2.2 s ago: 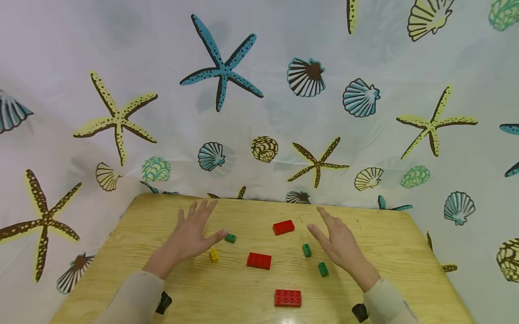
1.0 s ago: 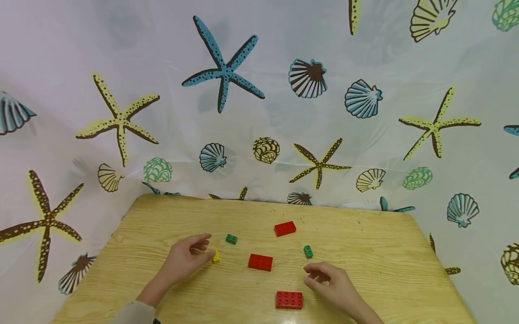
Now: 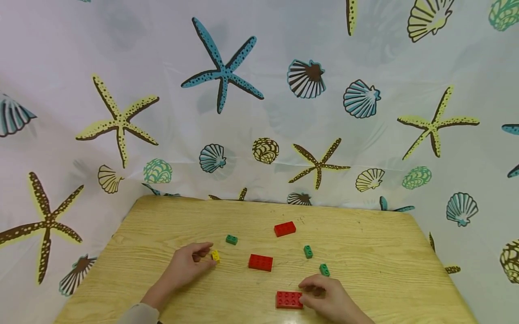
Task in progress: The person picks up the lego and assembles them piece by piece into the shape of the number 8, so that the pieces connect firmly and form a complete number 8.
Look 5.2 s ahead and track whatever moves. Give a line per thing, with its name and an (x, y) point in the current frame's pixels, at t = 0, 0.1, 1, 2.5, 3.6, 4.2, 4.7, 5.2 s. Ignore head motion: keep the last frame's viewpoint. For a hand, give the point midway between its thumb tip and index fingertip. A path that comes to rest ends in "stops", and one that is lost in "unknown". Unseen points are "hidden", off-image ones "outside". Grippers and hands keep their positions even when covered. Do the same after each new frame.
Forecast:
small yellow lego brick: (215, 257) (215, 257) (216, 256) (238, 265) (266, 286) (275, 294) (276, 292) (279, 292)
left hand: (206, 242) (207, 243) (208, 245) (231, 254) (256, 274) (263, 280) (266, 280) (268, 279)

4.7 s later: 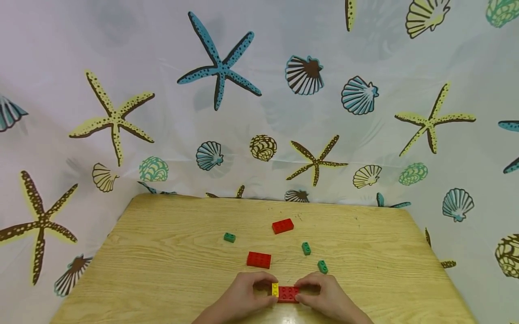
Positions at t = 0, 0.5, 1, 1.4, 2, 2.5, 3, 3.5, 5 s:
right hand: (277, 277) (277, 277) (277, 277) (277, 277) (277, 277) (278, 276) (285, 266) (300, 253) (306, 255)

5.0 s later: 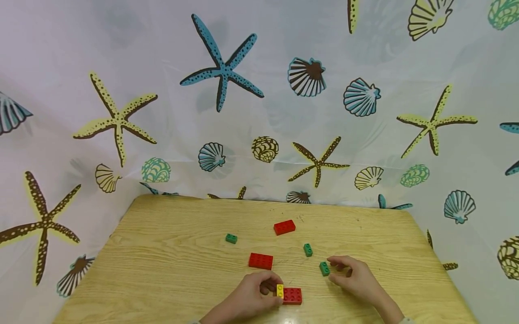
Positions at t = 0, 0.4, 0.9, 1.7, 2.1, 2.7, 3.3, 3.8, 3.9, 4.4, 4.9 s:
small green lego brick: (324, 268) (324, 268) (324, 268) (324, 268) (324, 269) (323, 270) (318, 273) (310, 280) (309, 280) (306, 284) (304, 289)
right hand: (308, 256) (307, 256) (305, 256) (304, 255) (304, 257) (303, 259) (297, 262) (290, 267) (289, 267) (285, 272) (283, 276)

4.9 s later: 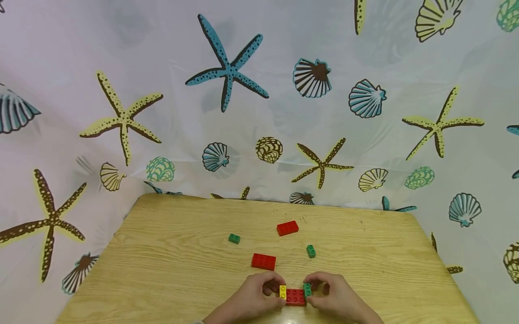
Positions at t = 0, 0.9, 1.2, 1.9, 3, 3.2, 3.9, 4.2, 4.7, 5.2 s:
left hand: (270, 279) (271, 279) (270, 279) (270, 278) (271, 279) (271, 279) (271, 276) (262, 264) (250, 251) (246, 249)

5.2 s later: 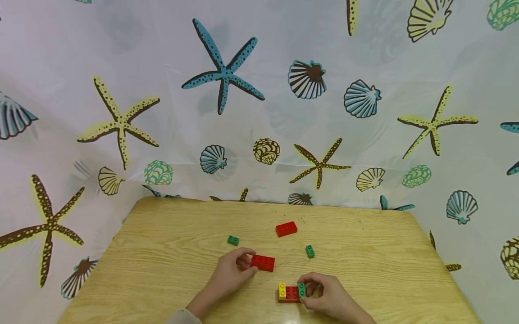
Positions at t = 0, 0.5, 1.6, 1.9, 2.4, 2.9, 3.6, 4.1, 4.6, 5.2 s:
red 2x4 lego brick: (263, 263) (263, 263) (263, 264) (266, 263) (277, 268) (282, 272) (289, 283) (293, 287) stops
left hand: (245, 250) (244, 250) (246, 253) (248, 253) (256, 256) (261, 261) (268, 270) (271, 273) stops

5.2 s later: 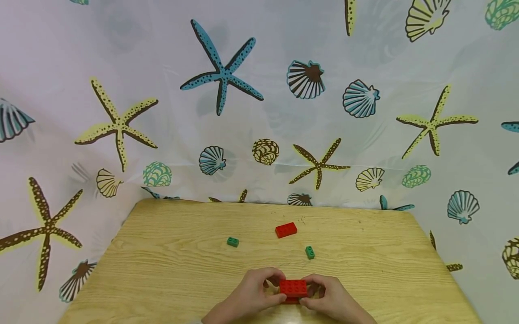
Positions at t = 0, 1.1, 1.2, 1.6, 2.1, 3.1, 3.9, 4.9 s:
red 2x4 lego brick: (291, 302) (292, 301) (292, 301) (292, 301) (292, 301) (289, 295) (277, 289) (276, 289)
red 2x4 lego brick: (293, 288) (293, 289) (293, 289) (292, 289) (292, 289) (289, 284) (278, 278) (277, 276)
left hand: (272, 275) (271, 277) (271, 277) (271, 278) (270, 279) (268, 271) (233, 240) (223, 233)
right hand: (281, 277) (282, 277) (283, 277) (284, 277) (283, 278) (278, 273) (268, 268) (268, 266)

